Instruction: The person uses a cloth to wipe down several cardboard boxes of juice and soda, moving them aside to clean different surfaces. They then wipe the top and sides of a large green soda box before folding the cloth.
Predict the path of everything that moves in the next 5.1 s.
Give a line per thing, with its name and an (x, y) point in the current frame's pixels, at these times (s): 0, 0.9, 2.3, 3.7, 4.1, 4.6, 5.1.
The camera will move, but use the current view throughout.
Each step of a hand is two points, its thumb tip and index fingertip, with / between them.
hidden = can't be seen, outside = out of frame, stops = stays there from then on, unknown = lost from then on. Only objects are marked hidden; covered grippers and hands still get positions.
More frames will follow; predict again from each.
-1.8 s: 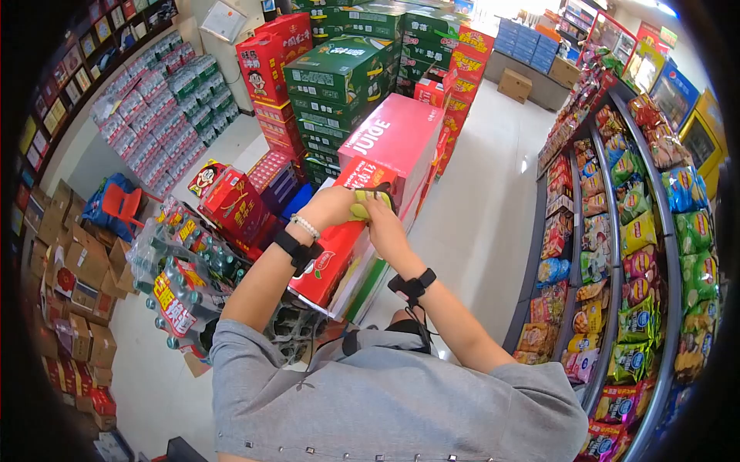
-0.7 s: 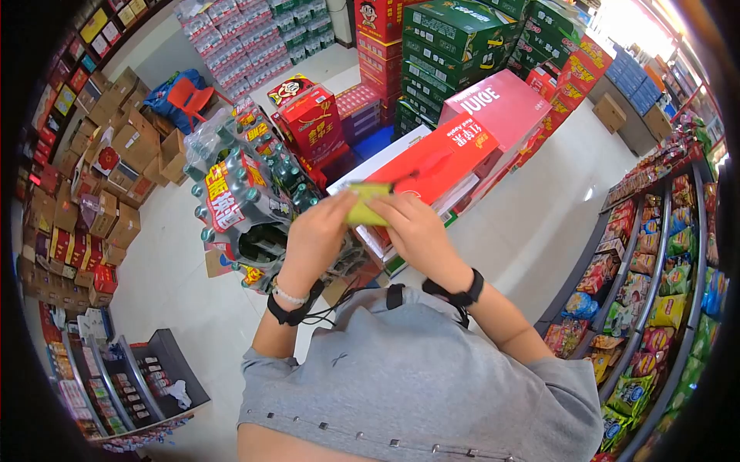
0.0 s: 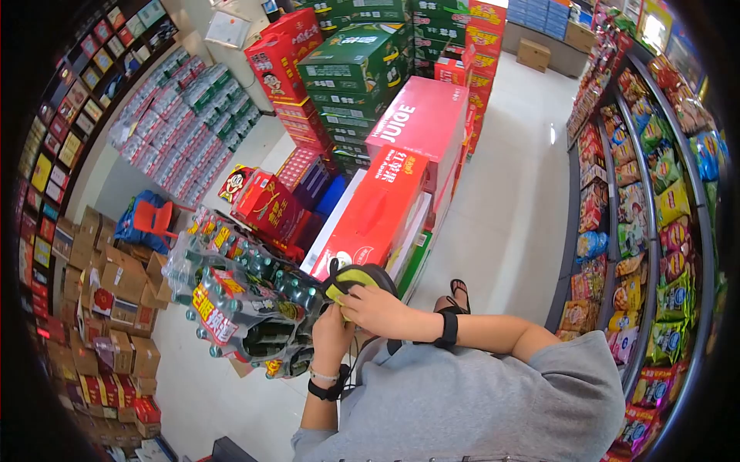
yellow-green cloth with black trim: (353, 282) (365, 318) (422, 367) (352, 272) (353, 267) (389, 321) (503, 292)
left hand: (352, 318)/(343, 309) (360, 325)/(355, 313) (400, 385)/(415, 356) (335, 302)/(342, 281) (340, 294)/(345, 274) (378, 329)/(380, 311) (492, 299)/(497, 282)
right hand: (359, 319)/(346, 308) (377, 331)/(362, 323) (431, 360)/(423, 347) (361, 309)/(352, 283) (366, 293)/(354, 271) (403, 321)/(388, 302) (515, 299)/(509, 279)

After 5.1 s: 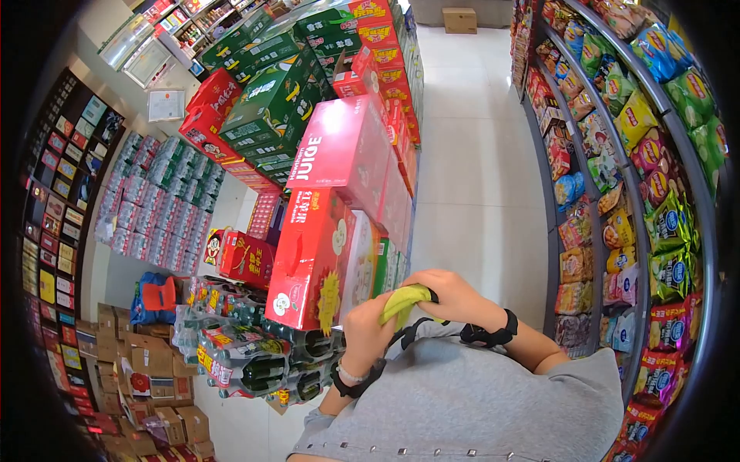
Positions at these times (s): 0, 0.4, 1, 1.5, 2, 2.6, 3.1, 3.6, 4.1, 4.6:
yellow-green cloth with black trim: (404, 301) (452, 275) (459, 234) (393, 178) (337, 128) (363, 114) (363, 102) (370, 102) (374, 102) (367, 126)
left hand: (395, 309)/(394, 294) (444, 281)/(443, 270) (452, 235)/(448, 227) (389, 180)/(385, 175) (343, 147)/(332, 136) (370, 132)/(353, 118) (374, 113)/(359, 101) (377, 115)/(365, 98) (379, 116)/(371, 99) (369, 143)/(367, 126)
right hand: (421, 304)/(406, 288) (471, 279)/(454, 260) (471, 238)/(462, 228) (407, 182)/(400, 177) (355, 132)/(335, 123) (378, 116)/(361, 115) (381, 101)/(365, 97) (387, 105)/(371, 100) (391, 104)/(375, 99) (380, 126)/(370, 128)

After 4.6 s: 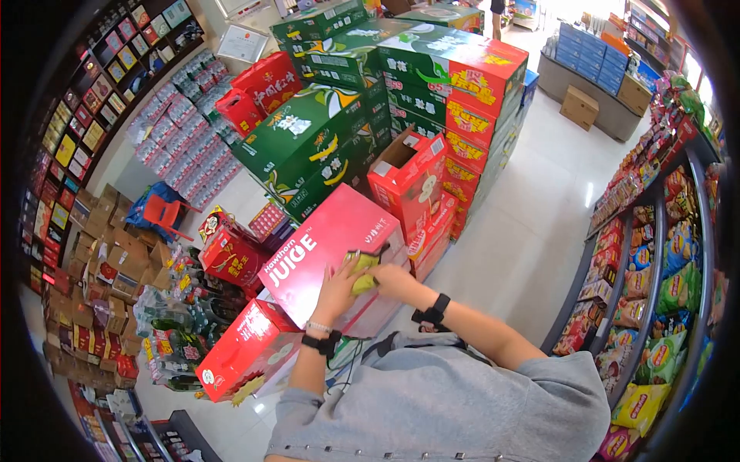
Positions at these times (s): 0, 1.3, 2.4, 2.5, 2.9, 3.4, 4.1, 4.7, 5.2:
yellow-green cloth with black trim: (365, 271) (481, 357) (541, 189) (535, 176) (507, 125) (500, 117) (500, 123) (497, 134) (500, 129)
left hand: (355, 293)/(366, 271) (467, 367)/(469, 355) (531, 191)/(527, 179) (524, 175)/(520, 167) (494, 121)/(490, 116) (491, 108)/(481, 104) (493, 114)/(485, 110) (491, 124)/(482, 120) (489, 121)/(483, 118)
right hand: (379, 283)/(369, 275) (492, 350)/(479, 345) (547, 189)/(540, 181) (540, 176)/(533, 169) (507, 120)/(507, 114) (500, 108)/(500, 107) (500, 113)/(499, 113) (497, 124)/(498, 127) (500, 119)/(500, 121)

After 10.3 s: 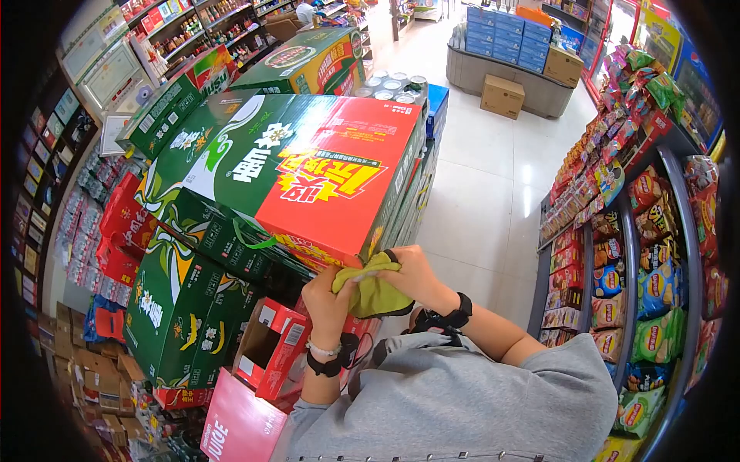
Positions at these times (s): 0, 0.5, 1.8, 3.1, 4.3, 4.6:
yellow-green cloth with black trim: (373, 286) (375, 290) (376, 297) (376, 298) (427, 247) (386, 170)
left hand: (354, 277)/(342, 272) (355, 281)/(341, 276) (358, 285)/(345, 284) (360, 283)/(344, 288) (419, 309)/(374, 296) (432, 227)/(420, 211)
right hand: (370, 273)/(375, 263) (379, 275)/(382, 266) (372, 282)/(386, 278) (372, 283)/(382, 277) (443, 239)/(424, 217) (412, 165)/(402, 155)

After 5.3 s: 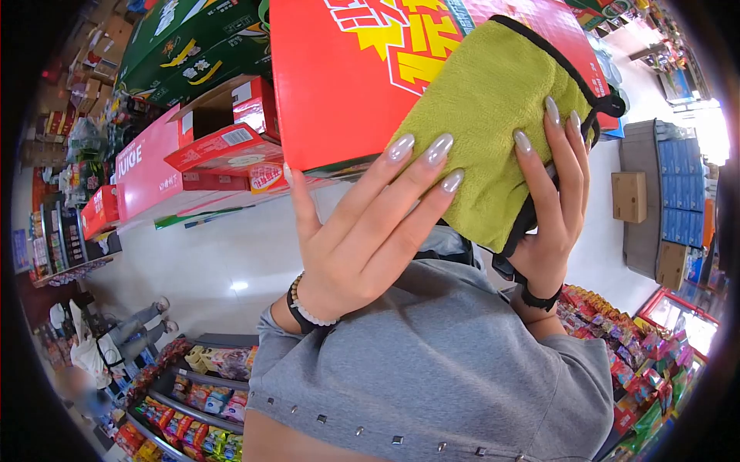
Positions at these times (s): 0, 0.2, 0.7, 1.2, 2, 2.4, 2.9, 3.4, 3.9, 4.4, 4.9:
yellow-green cloth with black trim: (497, 133) (495, 132) (495, 132) (500, 126) (497, 126) (495, 125) (494, 121) (492, 121) (492, 123) (501, 112) (519, 115)
left hand: (426, 211)/(439, 183) (427, 209)/(437, 186) (426, 215)/(438, 188) (433, 215)/(441, 193) (402, 209)/(420, 196) (401, 208)/(419, 196) (427, 206)/(432, 199) (429, 204)/(431, 201) (423, 205)/(427, 204) (433, 209)/(435, 190) (426, 205)/(438, 175)
right hand: (493, 192)/(510, 139) (485, 194)/(507, 141) (475, 197)/(504, 147) (449, 205)/(466, 185) (451, 210)/(460, 182) (451, 206)/(460, 180) (470, 198)/(449, 170) (458, 204)/(454, 180) (455, 235)/(453, 184) (479, 178)/(489, 168) (476, 175)/(487, 181)

